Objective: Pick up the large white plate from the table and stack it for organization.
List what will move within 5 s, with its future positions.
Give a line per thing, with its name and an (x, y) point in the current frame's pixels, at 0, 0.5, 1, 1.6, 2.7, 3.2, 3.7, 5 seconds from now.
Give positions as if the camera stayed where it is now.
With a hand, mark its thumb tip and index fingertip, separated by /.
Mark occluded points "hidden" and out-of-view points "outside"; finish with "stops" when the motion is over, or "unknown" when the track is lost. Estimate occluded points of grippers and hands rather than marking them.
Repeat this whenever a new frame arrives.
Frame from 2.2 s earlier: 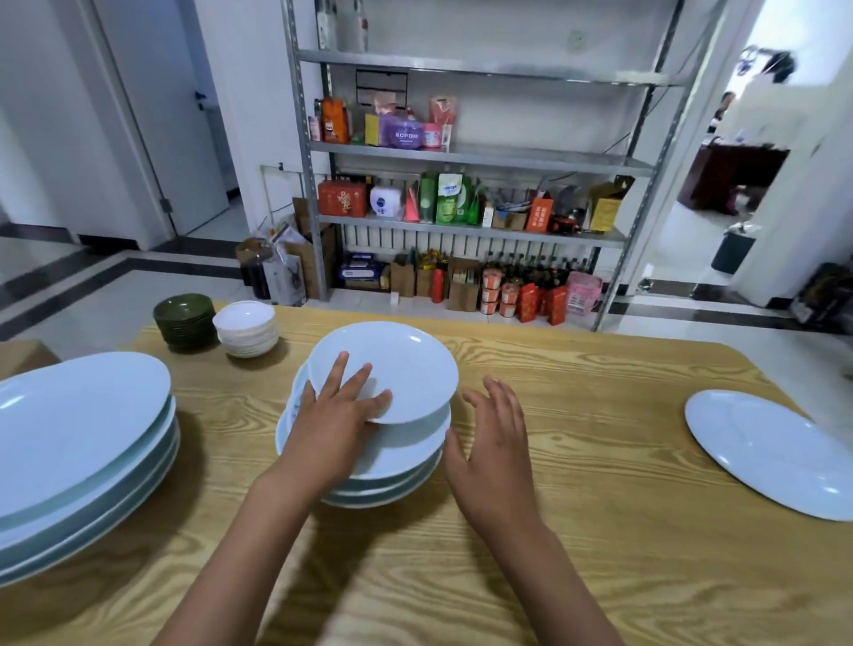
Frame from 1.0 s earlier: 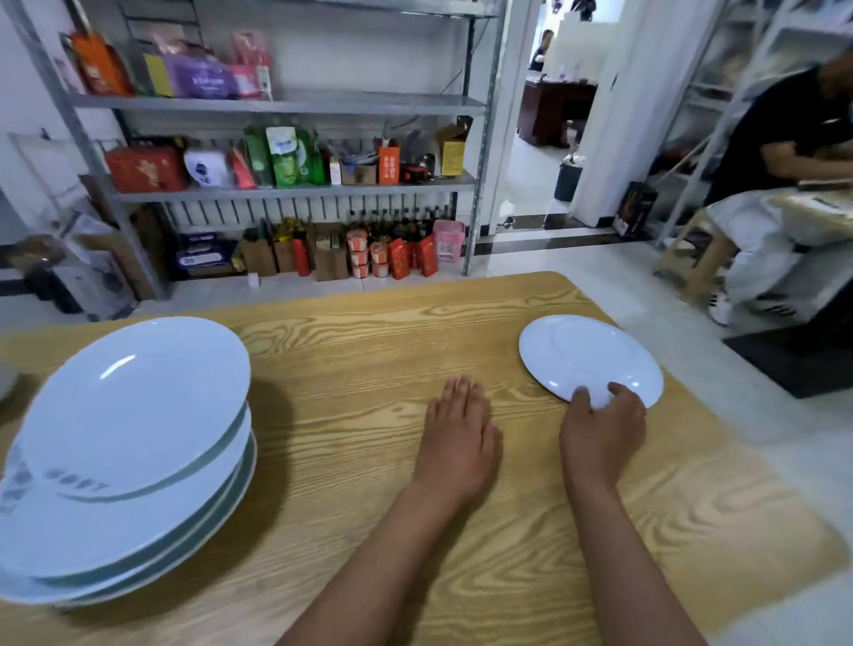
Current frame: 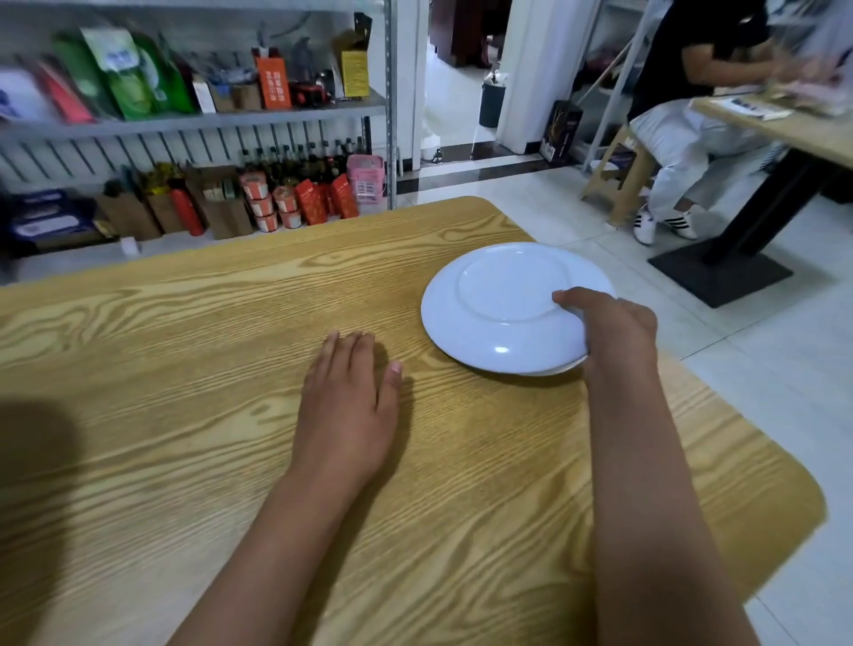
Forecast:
large white plate: (517, 305) (428, 221) (335, 250) outside hidden hidden hidden hidden
white plate with lettering: hidden (528, 350) (528, 350) (528, 350) hidden hidden hidden (428, 394)
left hand: (393, 356)/(365, 331) (362, 299)/(325, 213) (350, 334)/(347, 273) (95, 370)/(68, 310) unknown
right hand: (555, 296)/(576, 301) (435, 274)/(461, 299) (412, 333)/(389, 332) (236, 353)/(337, 224) unknown

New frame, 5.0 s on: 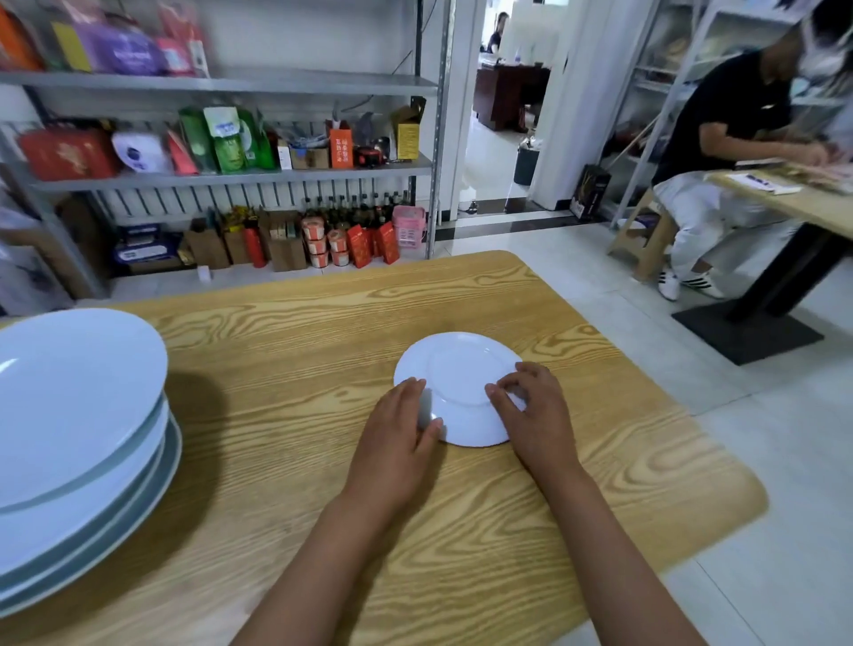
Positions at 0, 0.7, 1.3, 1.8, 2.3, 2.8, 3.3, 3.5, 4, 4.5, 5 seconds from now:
white plate with lettering: (462, 386) (454, 385) (295, 304) (50, 383) outside outside outside (27, 445) (203, 313) (263, 262) (272, 257)
stack of medium white plates: (77, 446) (77, 446) (77, 446) (77, 446) (77, 446) (77, 446) (55, 459) (95, 430) (236, 330) (291, 286) (300, 279)
left hand: (439, 414)/(421, 374) (423, 416)/(412, 390) (272, 410)/(207, 303) (22, 510)/(50, 420) (8, 591)/outside outside outside outside (87, 302)/(152, 318) (155, 261)/(216, 273) (188, 284)/(217, 284)
right hand: (491, 386)/(499, 383) (490, 365)/(486, 359) (357, 373)/(316, 374) (202, 411)/(137, 371) (156, 460)/(163, 405) (187, 399)/(177, 403) (188, 352)/(146, 377) (188, 351)/(169, 360) (316, 301)/(312, 311) (377, 272)/(351, 286) (376, 281)/(355, 292)

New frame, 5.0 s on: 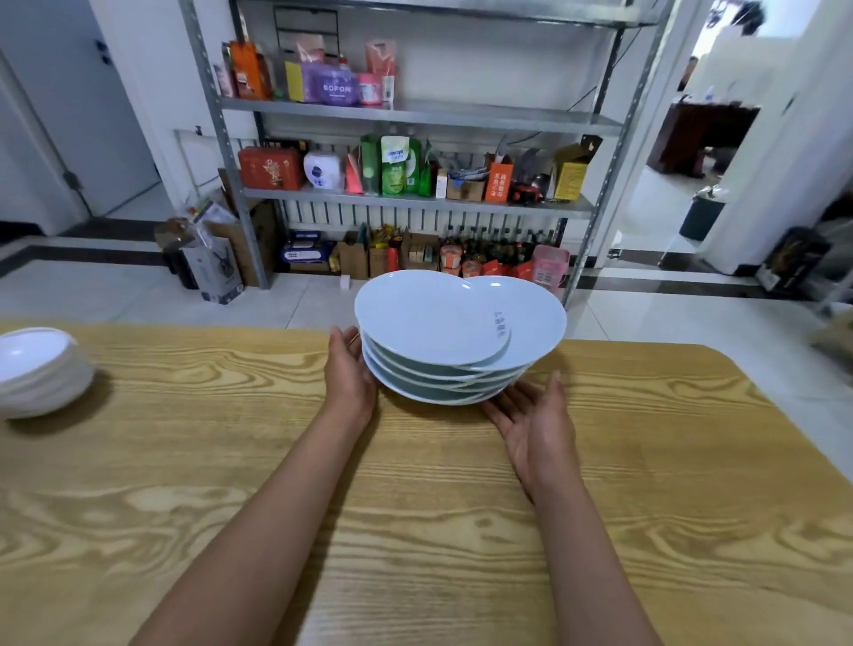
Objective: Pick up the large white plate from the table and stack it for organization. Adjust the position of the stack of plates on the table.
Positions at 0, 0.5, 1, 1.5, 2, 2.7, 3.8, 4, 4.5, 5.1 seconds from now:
large white plate: outside outside outside outside outside (91, 542) (259, 322) (251, 320) stops
stack of large white plates: outside outside outside outside outside (242, 496) (278, 349) (270, 349) (250, 347) (250, 347)
left hand: (340, 330)/(365, 331) (253, 581)/(263, 501) outside unknown
right hand: (549, 373)/(514, 375) (372, 522)/(413, 464) outside outside outside (204, 568)/(237, 514) (312, 342)/(343, 337) (326, 351)/(324, 342) (71, 537)/(143, 505) (50, 503)/(125, 469)

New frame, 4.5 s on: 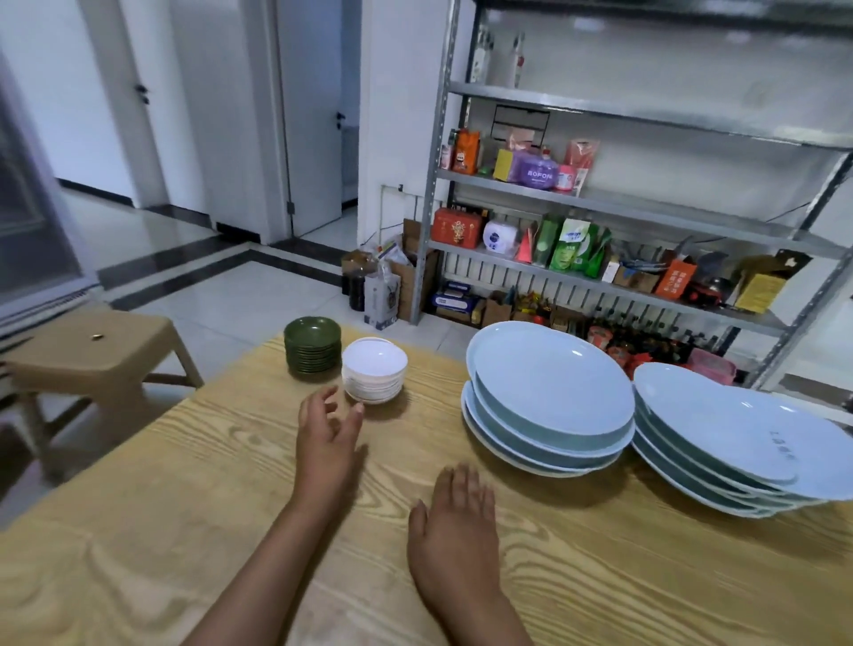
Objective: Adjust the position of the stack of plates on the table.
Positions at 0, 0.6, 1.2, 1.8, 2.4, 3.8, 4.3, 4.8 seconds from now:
white plate with lettering: (714, 421) (714, 421) (714, 421) (714, 421) (714, 421) (714, 421) (714, 421) (695, 416)
stack of medium white plates: (736, 445) (736, 445) (736, 445) (736, 445) (736, 445) (736, 445) (697, 443) (683, 442)
stack of small white bowls: (373, 369) (374, 366) (427, 364) (437, 368) stops
stack of small green bowls: (313, 346) (313, 346) (313, 346) (313, 346) (328, 347) (364, 359) stops
left hand: (358, 407)/(343, 388) (391, 364)/(347, 334) (442, 370)/(412, 337) (325, 336)/(324, 330) (316, 318)/(328, 316) (683, 436)/(698, 429) (715, 455)/(638, 426) (716, 442)/(657, 403)
right hand: (417, 511)/(440, 502) (393, 477)/(423, 467) (394, 477)/(424, 464) (395, 478)/(423, 465) (397, 474)/(426, 458) (757, 574)/(739, 559) outside (847, 432)/(821, 418)

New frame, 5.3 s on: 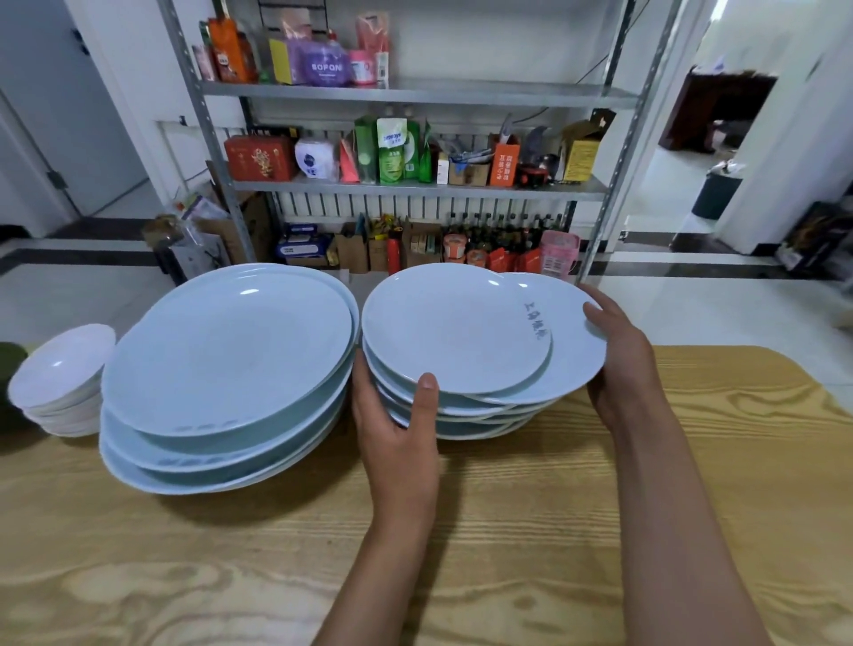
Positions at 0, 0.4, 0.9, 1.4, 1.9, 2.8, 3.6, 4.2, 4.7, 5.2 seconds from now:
white plate with lettering: (456, 328) (450, 328) (454, 327) (480, 323) (459, 335) (482, 337) (482, 345) (468, 350) (469, 350) (475, 340)
stack of medium white plates: (475, 352) (468, 350) (474, 350) (482, 350) (468, 355) (478, 357) (478, 362) (469, 364) (469, 365) (430, 369)
left hand: (432, 375)/(368, 337) (428, 378)/(371, 342) (441, 373)/(372, 335) (447, 380)/(411, 342) (439, 372)/(374, 335) (405, 372)/(383, 341) (399, 377)/(372, 350) (412, 375)/(381, 345) (410, 378)/(382, 349) (128, 536)/(157, 514)
right hand: (581, 308)/(571, 288) (566, 319)/(557, 292) (571, 310)/(574, 292) (566, 318)/(544, 312) (552, 330)/(535, 308) (562, 320)/(557, 307) (561, 318)/(554, 346) (537, 350)/(527, 315) (540, 348)/(525, 317) (344, 284)/(341, 252)

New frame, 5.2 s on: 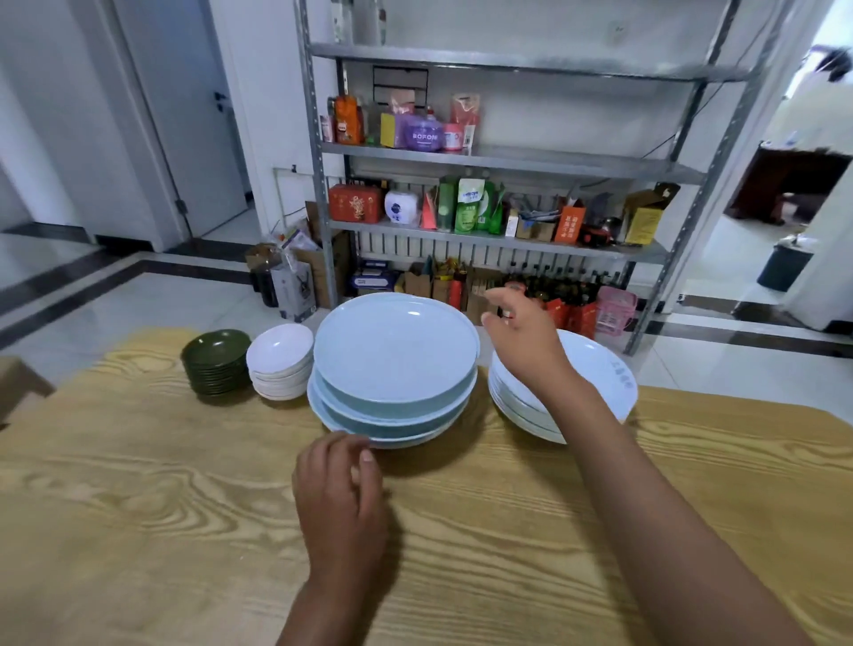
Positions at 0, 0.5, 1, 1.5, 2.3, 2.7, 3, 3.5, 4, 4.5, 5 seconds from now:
large white plate: (396, 348) (393, 352) (404, 351) (429, 350) (418, 365) (414, 371) (415, 370) (414, 370) (423, 367) stops
stack of large white plates: (393, 370) (394, 372) (403, 370) (427, 368) (418, 377) (414, 381) stops
stack of small white bowls: (281, 361) (281, 361) (281, 361) (281, 361) (281, 361) (281, 361) (281, 361) (281, 361) (281, 361) (274, 362) (299, 359)
left hand: (361, 451)/(368, 445) (363, 395)/(326, 357) (361, 385)/(323, 358) (415, 401)/(356, 349) (426, 408)/(355, 353) (425, 413)/(359, 357) (376, 383)/(333, 364) (367, 386)/(337, 368) (213, 390)/(211, 379) (259, 389)/(251, 369) (283, 389)/(282, 365)
right hand: (487, 313)/(482, 291) (376, 278)/(393, 282) (381, 294)/(410, 290) (410, 307)/(435, 291) (411, 310)/(434, 302) (414, 326)/(439, 313) (419, 329)/(427, 313) (425, 331)/(434, 315) (277, 306)/(285, 305) (274, 337)/(283, 329) (296, 336)/(305, 334)

